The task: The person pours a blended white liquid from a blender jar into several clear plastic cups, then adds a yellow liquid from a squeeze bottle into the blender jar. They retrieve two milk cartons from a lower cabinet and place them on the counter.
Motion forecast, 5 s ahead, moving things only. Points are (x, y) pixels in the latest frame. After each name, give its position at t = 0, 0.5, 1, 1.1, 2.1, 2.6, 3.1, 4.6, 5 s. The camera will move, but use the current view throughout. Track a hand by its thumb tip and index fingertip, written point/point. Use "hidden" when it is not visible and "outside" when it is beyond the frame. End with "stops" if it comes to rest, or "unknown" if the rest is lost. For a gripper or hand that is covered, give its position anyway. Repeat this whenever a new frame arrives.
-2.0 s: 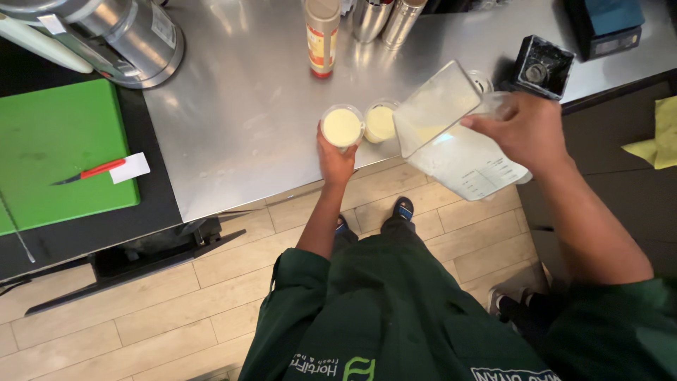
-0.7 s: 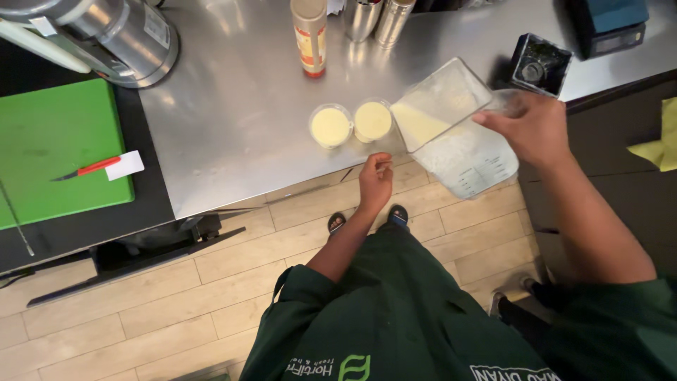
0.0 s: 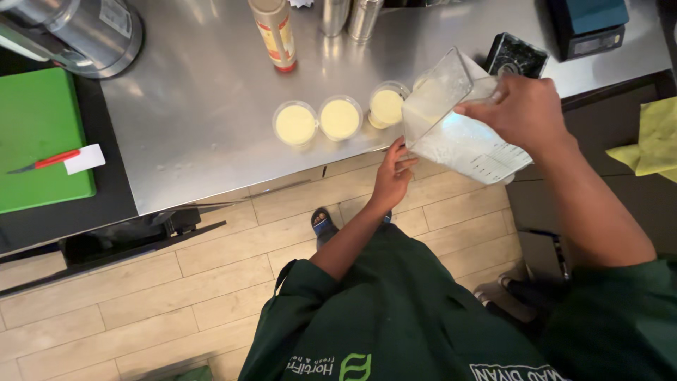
clear blender jar: (463, 122) (460, 117) (468, 113) (471, 115) (512, 115) (516, 114) (519, 111) (459, 99) (416, 94)
left hand: (408, 172)/(402, 137) (414, 168)/(402, 131) (416, 168)/(406, 131) (420, 169)/(411, 131) (458, 169)/(438, 127) (461, 168)/(442, 127) (462, 170)/(442, 128) (375, 162)/(365, 143) (361, 150)/(342, 124)
right hand: (461, 111)/(503, 104) (448, 105)/(489, 88) (472, 103)/(508, 94) (491, 105)/(523, 102) (503, 106)/(546, 91) (503, 104)/(546, 87) (499, 105)/(543, 83) (464, 93)/(502, 78) (400, 94)/(434, 60)

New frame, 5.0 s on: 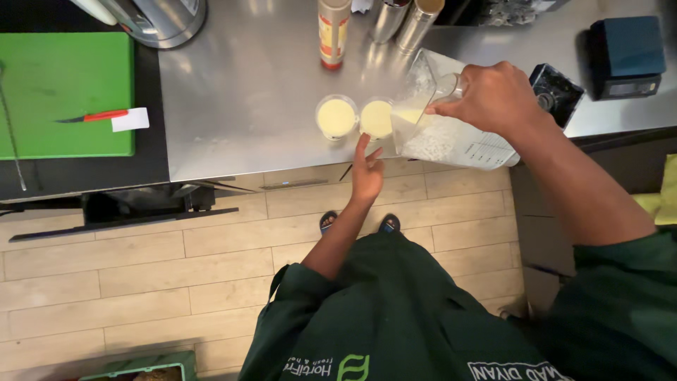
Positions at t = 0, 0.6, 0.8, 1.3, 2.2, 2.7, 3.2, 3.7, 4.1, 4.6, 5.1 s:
clear blender jar: (446, 119) (436, 123) (447, 123) (418, 131) (398, 130) (401, 129) (414, 121) (507, 153) (583, 173) outside outside
left hand: (378, 163)/(364, 135) (380, 164)/(365, 134) (373, 167)/(360, 138) (343, 161)/(326, 137) (353, 161)/(333, 135) (354, 162)/(332, 135) (352, 166)/(335, 142) (376, 178)/(375, 168) (473, 200)/(483, 182) (596, 183)/(592, 142) (594, 99)/(578, 60)
right hand: (431, 116)/(469, 89) (425, 116)/(466, 94) (451, 110)/(489, 104) (420, 122)/(458, 108) (380, 121)/(415, 95) (380, 123)/(418, 98) (441, 108)/(473, 110) (591, 197)/(569, 202) (630, 233)/(623, 249) outside (676, 96)/(674, 99)

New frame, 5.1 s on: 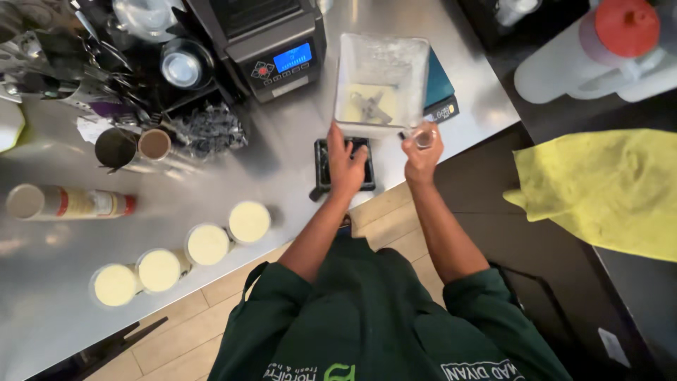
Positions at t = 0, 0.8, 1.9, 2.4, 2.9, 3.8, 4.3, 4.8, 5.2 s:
clear blender jar: (381, 85) (454, 36) (479, 56) stops
squeeze bottle of yellow liquid: hidden outside outside outside outside outside outside (636, 1) (572, 4)
left hand: (364, 149)/(335, 122) (430, 120)/(398, 93) (427, 176)/(423, 168) (387, 193)/(385, 184) (451, 168)/(450, 160) (503, 138)/(502, 120) (577, 73)/(583, 56) (623, 53)/outside (568, 39)/outside
right hand: (405, 140)/(415, 136) (486, 90)/(483, 86) (448, 141)/(460, 110) (435, 145)/(445, 111) (453, 150)/(461, 114) (522, 111)/(526, 81) outside (637, 23)/outside (586, 38)/outside

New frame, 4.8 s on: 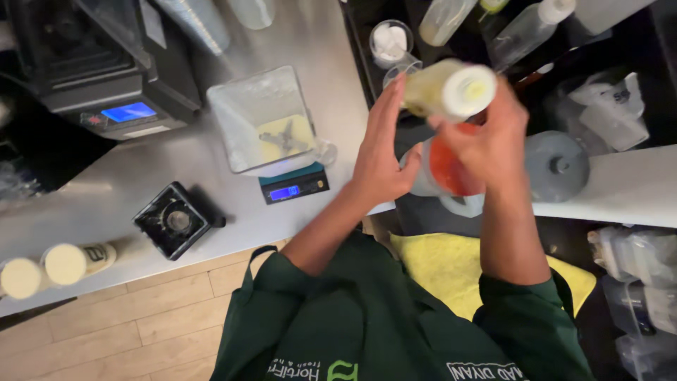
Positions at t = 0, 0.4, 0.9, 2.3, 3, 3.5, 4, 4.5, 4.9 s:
squeeze bottle of yellow liquid: (446, 90) (337, 81) (293, 66) (270, 80) (270, 76) (274, 76) (266, 75) stops
left hand: (412, 146)/(403, 89) (318, 122)/(334, 85) (227, 127)/(251, 92) (213, 133)/(202, 82) (211, 133)/(199, 82) (214, 134)/(204, 85) (211, 133)/(198, 84) (209, 135)/(193, 86) (209, 137)/(194, 90)
right hand: (435, 116)/(466, 75) (340, 125)/(360, 57) (277, 80)/(291, 27) (236, 93)/(275, 32) (238, 88)/(275, 33) (241, 88)/(273, 39) (235, 86)/(269, 32) (235, 84)/(267, 34) (234, 87)/(266, 39)

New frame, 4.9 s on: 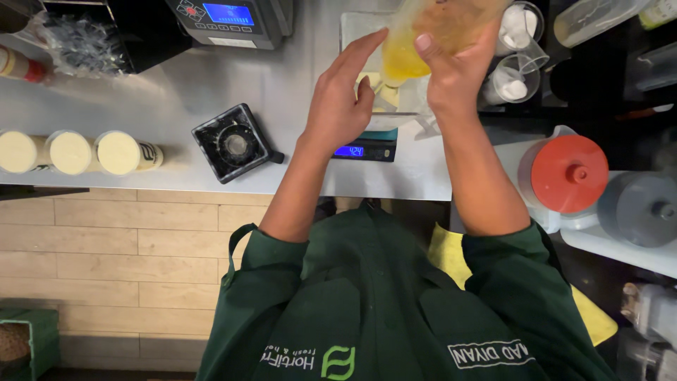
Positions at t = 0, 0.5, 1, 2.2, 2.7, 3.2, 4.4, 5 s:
squeeze bottle of yellow liquid: (436, 34) (451, 27) (453, 27) (448, 30) (478, 26) (578, 42) (674, 9) (674, 9)
squeeze bottle of cream-colored liquid: (590, 19) (590, 19) (590, 19) (590, 19) (590, 19) hidden outside outside
left hand: (362, 84)/(382, 29) (365, 80)/(386, 28) (360, 82)/(381, 33) (356, 90)/(378, 47) (369, 92)/(395, 46) (518, 108)/(570, 55) (594, 51)/(590, 6) (608, 55)/(624, 2)
right hand: (419, 37)/outside (479, 7)/outside (488, 3)/outside (436, 26)/outside (510, 5)/outside (595, 61)/(585, 29) outside outside

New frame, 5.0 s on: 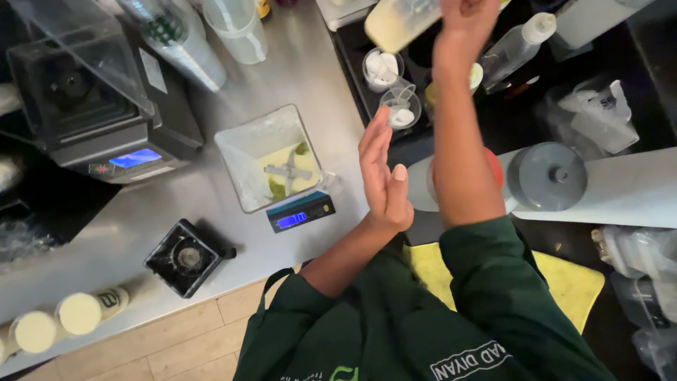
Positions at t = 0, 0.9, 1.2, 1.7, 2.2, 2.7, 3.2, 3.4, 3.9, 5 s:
squeeze bottle of cream-colored liquid: (404, 21) (346, 171) (327, 166) hidden hidden hidden hidden hidden hidden hidden
steel cabinet door: hidden hidden hidden (282, 243) (278, 267) (257, 309) (257, 309) (257, 309) (257, 309) (267, 255)
blue and white milk carton: hidden hidden hidden hidden hidden hidden (252, 240) (227, 279) (239, 301) (172, 276)
left hand: (398, 165)/(386, 129) (251, 271)/(253, 264) (206, 285)/(206, 274) (191, 307)/(188, 292) (229, 316)/(233, 300) (207, 287)/(206, 275) (199, 295)/(199, 281) (200, 296)/(200, 284) (214, 313)/(212, 284) (175, 292)/(147, 267)
right hand: outside (329, 195)/(353, 181) (279, 251)/(278, 250) (242, 250)/(234, 246) (291, 301)/(309, 297) (233, 255)/(251, 244) (237, 242)/(262, 236) (223, 291)/(245, 279) (235, 315)/(255, 300) (267, 286)/(293, 275)

